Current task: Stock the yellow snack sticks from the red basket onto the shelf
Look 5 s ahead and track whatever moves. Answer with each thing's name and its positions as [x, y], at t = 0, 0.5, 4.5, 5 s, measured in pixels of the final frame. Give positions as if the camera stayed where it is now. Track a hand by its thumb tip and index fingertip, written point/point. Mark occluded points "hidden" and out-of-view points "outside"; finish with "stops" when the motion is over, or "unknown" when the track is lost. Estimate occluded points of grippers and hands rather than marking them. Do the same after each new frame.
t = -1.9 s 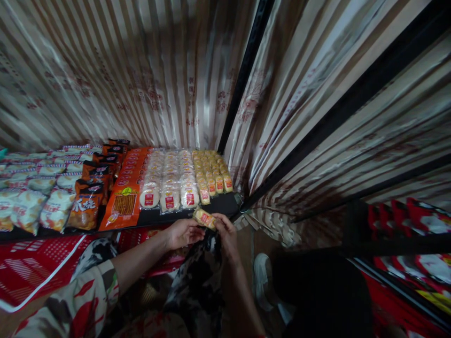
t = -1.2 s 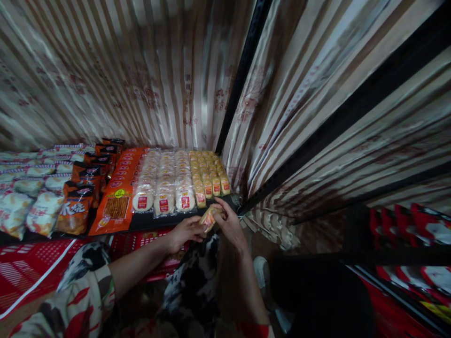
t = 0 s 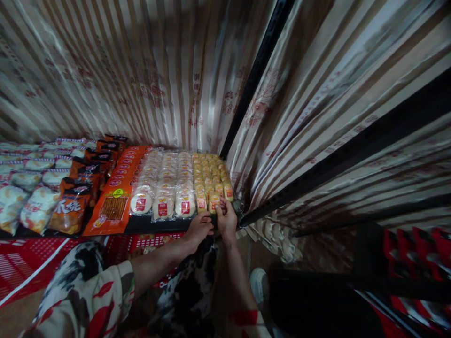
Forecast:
right hand: [218, 205]/[219, 199] [211, 207]/[216, 202] [143, 257]/[141, 258] [149, 260]/[153, 256]

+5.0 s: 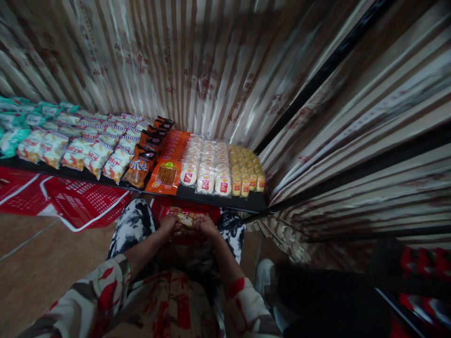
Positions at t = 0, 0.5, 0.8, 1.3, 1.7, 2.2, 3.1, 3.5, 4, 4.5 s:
yellow snack stick pack: [186, 220] [195, 221] [206, 223] [231, 217] [243, 216] [247, 210] [258, 194] [261, 188] [257, 186] [255, 185]
left hand: [180, 217]/[181, 215] [189, 224]/[187, 214] [200, 228]/[199, 219] [224, 221]/[223, 213] [234, 214]/[237, 209] [240, 205]/[247, 203] [250, 202]/[255, 193] [250, 203]/[254, 194] [248, 202]/[253, 195] [246, 202]/[254, 195]
right hand: [192, 222]/[194, 221] [203, 219]/[205, 215] [215, 218]/[217, 215] [244, 221]/[244, 219] [253, 227]/[253, 227] [252, 223]/[250, 224] [258, 200]/[261, 197] [258, 195]/[263, 192] [255, 190]/[260, 189] [254, 190]/[258, 190]

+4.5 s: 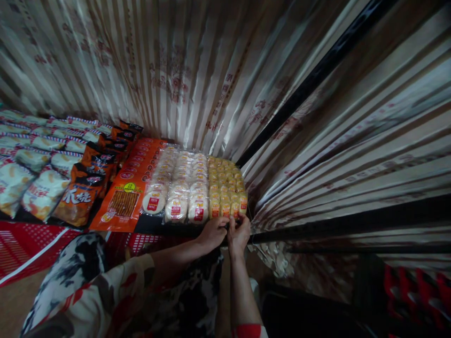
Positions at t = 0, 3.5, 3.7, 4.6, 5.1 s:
left hand: [223, 233]/[233, 223] [139, 250]/[145, 243] [136, 247]/[141, 239] [119, 254]/[124, 233] [115, 260]/[125, 243]
right hand: [233, 216]/[238, 213] [138, 248]/[141, 243] [138, 252]/[139, 240] [146, 249]/[148, 235] [146, 240]/[148, 234]

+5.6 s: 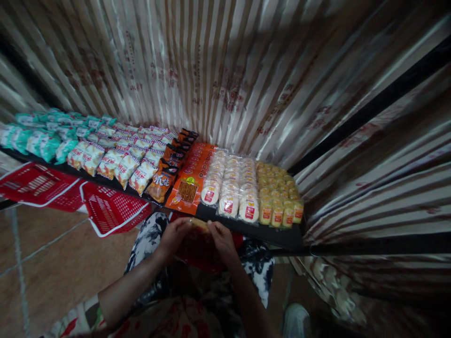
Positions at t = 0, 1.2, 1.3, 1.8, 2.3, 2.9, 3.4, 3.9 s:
yellow snack stick pack: [199, 225] [229, 214] [235, 217] [266, 223] [296, 221] [304, 218] stops
left hand: [194, 223]/[194, 222] [227, 225]/[226, 221] [232, 227]/[232, 223] [255, 237]/[257, 232] [276, 238]/[284, 231] [275, 242]/[283, 234] [274, 241]/[283, 240] [276, 241]/[281, 243]
right hand: [209, 221]/[209, 233] [233, 207]/[235, 203] [241, 212]/[244, 207] [264, 224]/[273, 223] [291, 225]/[309, 223] [300, 220]/[315, 218] [294, 221]/[298, 219] [292, 228]/[300, 222]

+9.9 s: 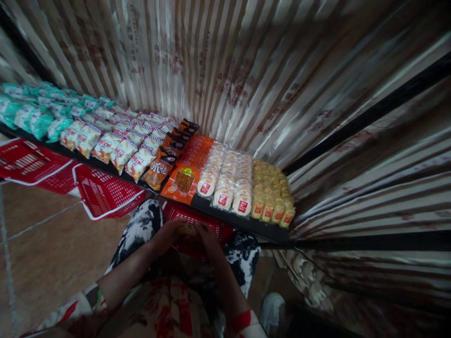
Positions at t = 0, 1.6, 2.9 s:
yellow snack stick pack: [187, 229] [200, 222] [230, 220]
left hand: [185, 225]/[188, 223] [194, 214]/[198, 222] [235, 221]/[231, 224]
right hand: [196, 222]/[194, 230] [214, 218]/[206, 219] [231, 230]/[236, 222]

